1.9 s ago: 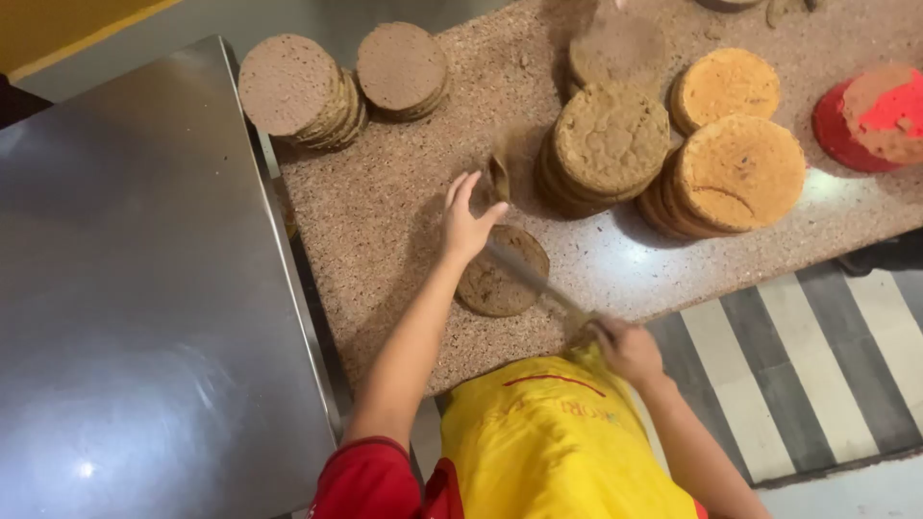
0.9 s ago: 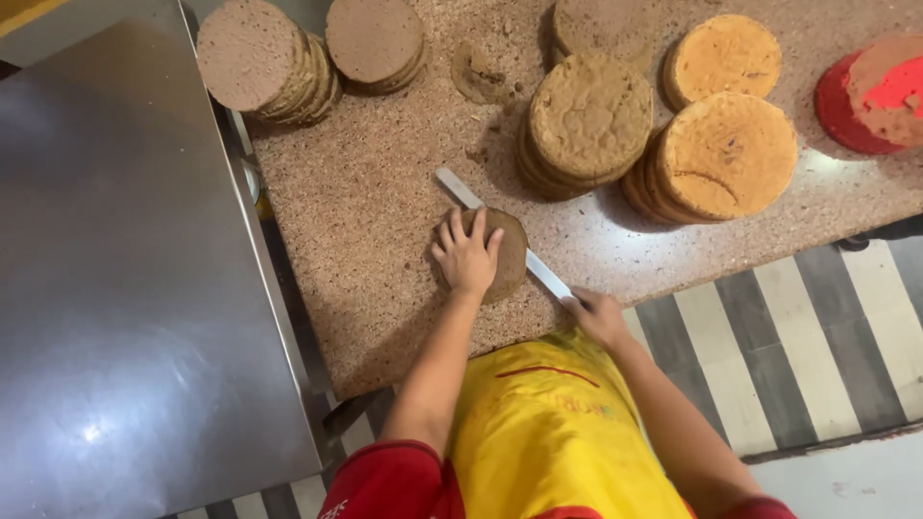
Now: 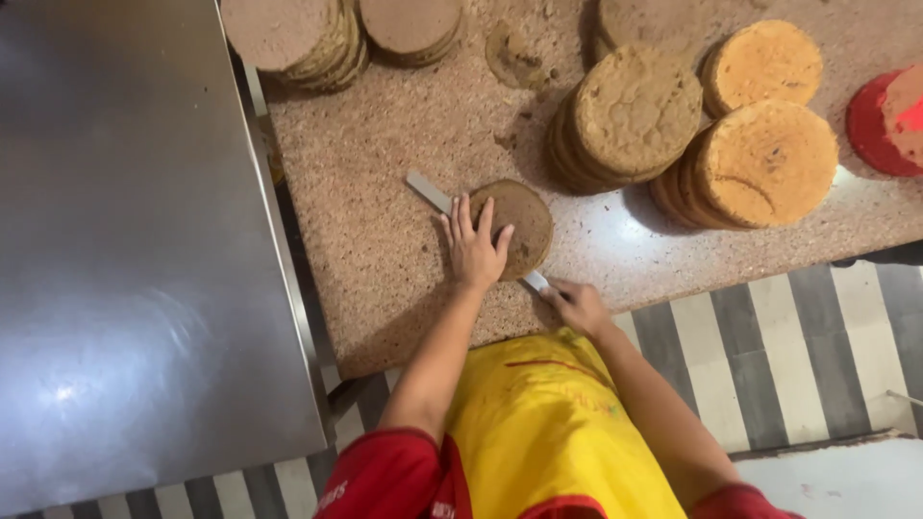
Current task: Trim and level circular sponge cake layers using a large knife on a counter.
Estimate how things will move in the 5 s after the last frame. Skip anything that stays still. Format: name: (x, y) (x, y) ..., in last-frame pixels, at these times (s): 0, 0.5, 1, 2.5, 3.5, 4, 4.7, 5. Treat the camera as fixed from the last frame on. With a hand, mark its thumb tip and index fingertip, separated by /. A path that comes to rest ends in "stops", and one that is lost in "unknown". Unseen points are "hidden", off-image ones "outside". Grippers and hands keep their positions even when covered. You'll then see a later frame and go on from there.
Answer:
long cake knife: (502, 251) (506, 284) (515, 307) (573, 299) (543, 324) (621, 288) (613, 320) (628, 317)
brown sponge cake round: (506, 231) (508, 241) (512, 238) (526, 239) (530, 251) (530, 251) (525, 231) (535, 244)
thin brown cake slice: hidden hidden (481, 226) (419, 187) (446, 207) (496, 199) hidden hidden
left hand: (511, 233)/(490, 202) (509, 233)/(489, 203) (463, 218)/(453, 204) (524, 233)/(512, 203) (421, 203)/(396, 193) (504, 244)/(510, 238) (515, 216)/(480, 198) (520, 233)/(505, 209)
right hand: (553, 299)/(552, 288) (551, 318)/(547, 312) (569, 331)/(564, 318) (605, 333)/(603, 326) (603, 368)/(606, 358) (660, 364)/(660, 358) (648, 388)/(631, 375) (664, 381)/(651, 376)

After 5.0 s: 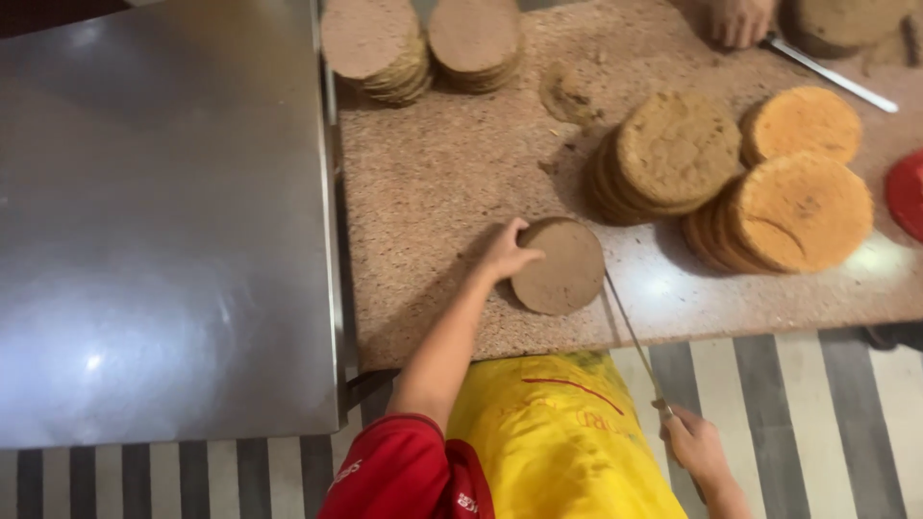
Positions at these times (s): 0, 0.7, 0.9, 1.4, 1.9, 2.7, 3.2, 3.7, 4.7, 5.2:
long cake knife: (639, 350) (497, 344) (534, 263) (593, 264) (589, 281) (606, 286) (605, 308) (585, 337) (524, 315) (594, 333)
brown sponge cake round: (557, 265) (350, 192) (342, 220) (385, 169) (379, 156) stops
brown sponge cake round: (678, 147) (678, 147) (678, 147) (678, 147) (678, 147) (515, 245) (527, 269) (525, 272) (524, 264) (514, 277)
cake crust trimming: hidden hidden hidden hidden hidden hidden hidden hidden (525, 255) (560, 145)
left hand: (543, 255)/(529, 230) (313, 213)/(329, 180) (310, 238)/(324, 211) (372, 189)/(376, 177) (530, 191)/(520, 185) (479, 259)/(464, 235) (548, 269)/(528, 224) (555, 277)/(527, 228) (532, 243)/(530, 231) (545, 272)/(547, 241)
right hand: (671, 419)/(657, 413) (547, 361)/(534, 344) (580, 297)/(569, 284) (627, 329)/(626, 313) (626, 348)/(628, 327) (636, 347)/(638, 330) (645, 371)/(647, 352) (610, 382)/(606, 369) (573, 362)/(569, 347) (623, 388)/(621, 380)

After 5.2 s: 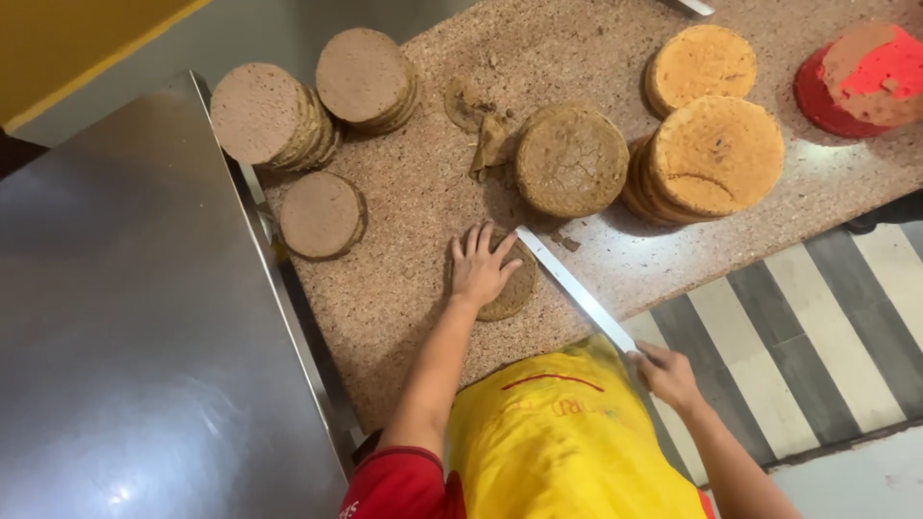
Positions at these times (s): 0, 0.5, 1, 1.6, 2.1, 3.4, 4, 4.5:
long cake knife: (588, 303) (570, 298) (522, 279) (529, 300) (553, 325) (562, 287) (550, 309) (576, 324)
brown sponge cake round: (493, 275) (493, 273) (498, 270) (511, 268) (508, 269) (507, 280) (505, 274) (523, 270)
left hand: (520, 261)/(513, 231) (507, 246)/(490, 228) (483, 237)/(447, 235) (511, 255)/(494, 231) (509, 257)/(491, 232) (525, 251)/(506, 230) (505, 238)/(482, 229) (527, 263)/(516, 239)
right hand: (631, 348)/(628, 340) (611, 340)/(605, 328) (560, 310)/(554, 305) (567, 326)/(564, 313) (596, 353)/(595, 342) (599, 322)/(598, 323) (584, 341)/(581, 336) (609, 352)/(607, 343)

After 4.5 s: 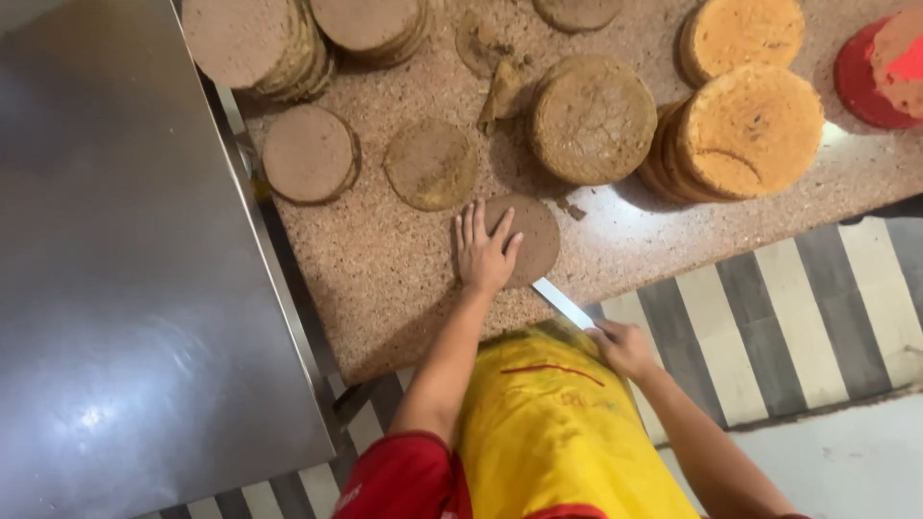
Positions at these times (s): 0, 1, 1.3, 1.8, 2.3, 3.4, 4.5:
long cake knife: (560, 300) (593, 299) (637, 291) (603, 309) (619, 292) (517, 217) (538, 240)
brown sponge cake round: (513, 241) (515, 239) (515, 239) (515, 230) (537, 249) (320, 158) (310, 132)
thin brown cake slice: (431, 163) (447, 174) (509, 226) hidden hidden hidden hidden
left hand: (518, 234)/(510, 207) (433, 163)/(408, 143) (505, 241)/(513, 236) (555, 262)/(541, 232) (527, 238)/(516, 217) (305, 172)/(312, 155) (577, 148)/(534, 128)
right hand: (589, 331)/(589, 321) (632, 362)/(638, 353) (660, 362)/(663, 358) (636, 368)/(628, 358) (659, 364)/(645, 350) (576, 276)/(561, 252) (584, 286)/(586, 260)

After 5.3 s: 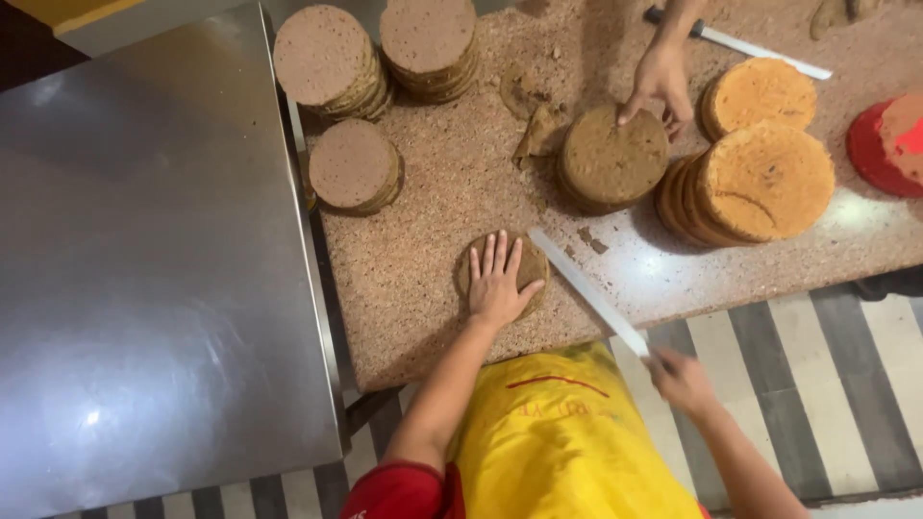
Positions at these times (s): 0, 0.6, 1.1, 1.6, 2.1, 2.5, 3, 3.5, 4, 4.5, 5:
long cake knife: (603, 307) (556, 301) (533, 302) (518, 306) (552, 280) (573, 310) (535, 297) (540, 298) (507, 293) (495, 336) (578, 286)
brown sponge cake round: (505, 275) (501, 276) (503, 268) (504, 271) (502, 282) (496, 277) (495, 274) (500, 262) (506, 255) (510, 268) (510, 269)
cake crust trimming: hidden hidden hidden (508, 262) (523, 180) (520, 146) stops
left hand: (541, 283)/(516, 237) (543, 283)/(514, 238) (546, 297)/(531, 245) (527, 292)/(527, 257) (521, 218)/(508, 183) (525, 264)/(521, 239) (502, 238)/(479, 223) (509, 254)/(499, 226) (512, 251)/(499, 225) (502, 240)/(482, 205) (536, 252)/(534, 216)
right hand: (645, 359)/(644, 355) (586, 342)/(586, 324) (562, 335)/(558, 320) (555, 339)/(550, 329) (586, 322)/(586, 306) (609, 361)/(603, 353) (563, 328)/(559, 318) (566, 327)/(559, 326) (539, 320)/(538, 307) (529, 349)/(523, 340) (614, 329)/(621, 322)

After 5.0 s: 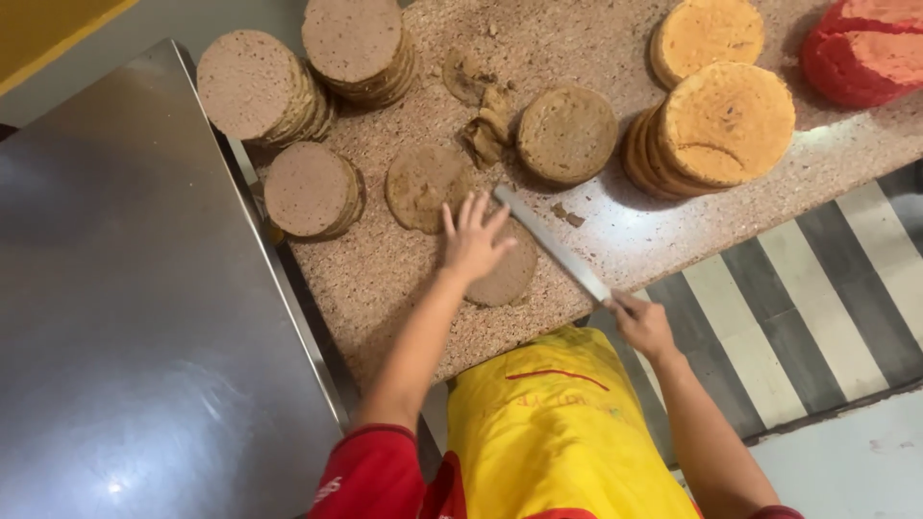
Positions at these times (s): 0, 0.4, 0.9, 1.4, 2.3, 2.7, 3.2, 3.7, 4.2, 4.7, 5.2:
long cake knife: (568, 262) (539, 257) (529, 257) (544, 291) (577, 264) (607, 262) (602, 291) (611, 288) (524, 312) (520, 236) (531, 288)
brown sponge cake round: (493, 262) (496, 264) (517, 251) (512, 246) (506, 236) (506, 236) (505, 234) (511, 252) (308, 178) (277, 183) (277, 183)
thin brown cake slice: (430, 187) (430, 187) (430, 187) (430, 187) (441, 189) (500, 224) hidden hidden hidden hidden hidden
left hand: (517, 239)/(508, 202) (508, 236)/(486, 215) (527, 245)/(507, 219) (517, 236)/(498, 214) (428, 183)/(418, 178) (525, 265)/(530, 251) (507, 218)/(454, 197) (497, 241)/(476, 220) (294, 195)/(291, 187) (275, 222)/(278, 221) (436, 140)/(427, 126)
right hand: (611, 299)/(617, 290) (581, 294)/(577, 290) (566, 284)/(565, 273) (580, 318)/(574, 306) (617, 327)/(620, 319) (640, 329)/(650, 318) (647, 350)/(635, 342) (658, 345)/(644, 335) (569, 324)/(563, 313) (562, 270)/(558, 261) (543, 297)/(526, 286)

